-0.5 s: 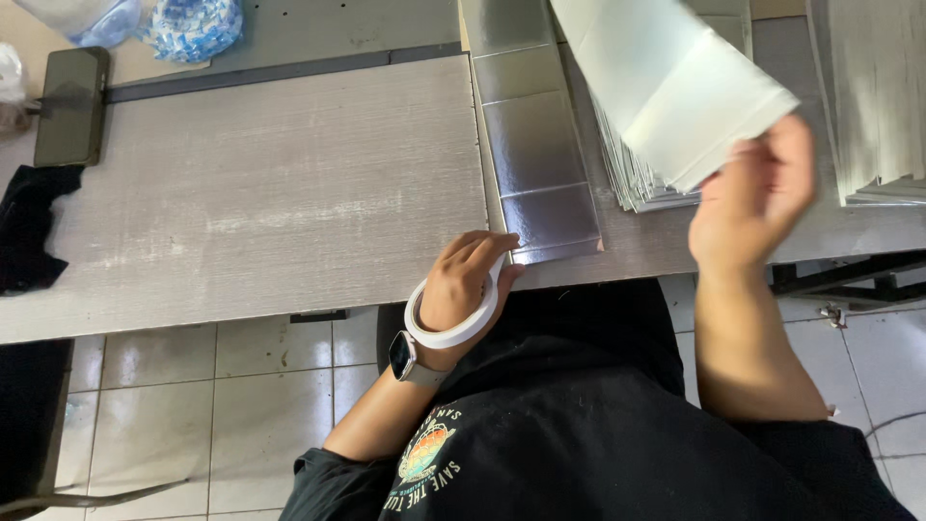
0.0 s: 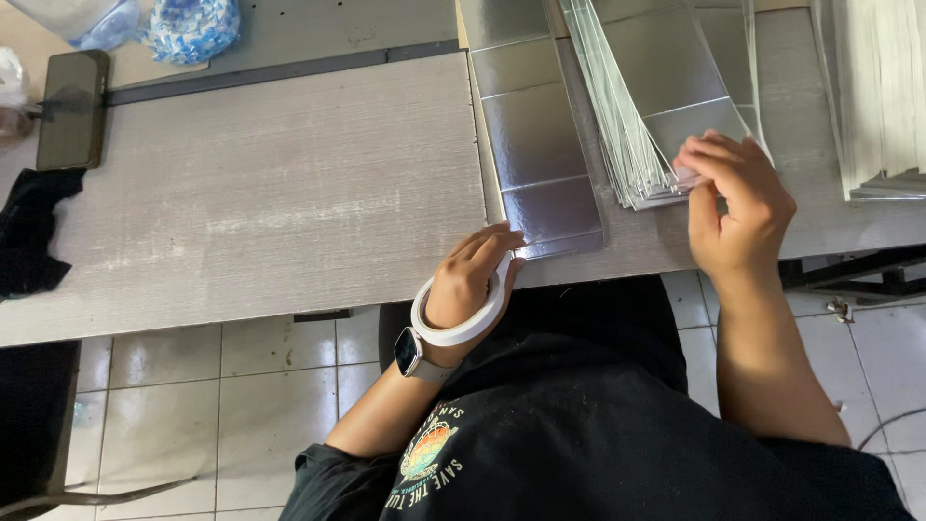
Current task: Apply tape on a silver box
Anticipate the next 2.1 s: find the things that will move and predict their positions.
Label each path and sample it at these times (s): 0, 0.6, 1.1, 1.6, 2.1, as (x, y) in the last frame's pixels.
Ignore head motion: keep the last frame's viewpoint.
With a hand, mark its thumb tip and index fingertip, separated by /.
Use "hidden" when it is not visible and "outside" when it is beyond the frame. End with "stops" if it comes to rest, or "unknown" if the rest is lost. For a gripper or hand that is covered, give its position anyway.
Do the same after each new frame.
white tape roll: (457, 307) (454, 308) (453, 315) (482, 299) (435, 289)
left hand: (517, 256)/(520, 242) (529, 260)/(509, 236) (534, 262)/(510, 238) (571, 315)/(562, 253) (514, 255)/(507, 250)
right hand: (715, 172)/(683, 159) (580, 263)/(598, 207) (580, 259)/(601, 207) (580, 265)/(584, 266) (589, 234)/(602, 239)

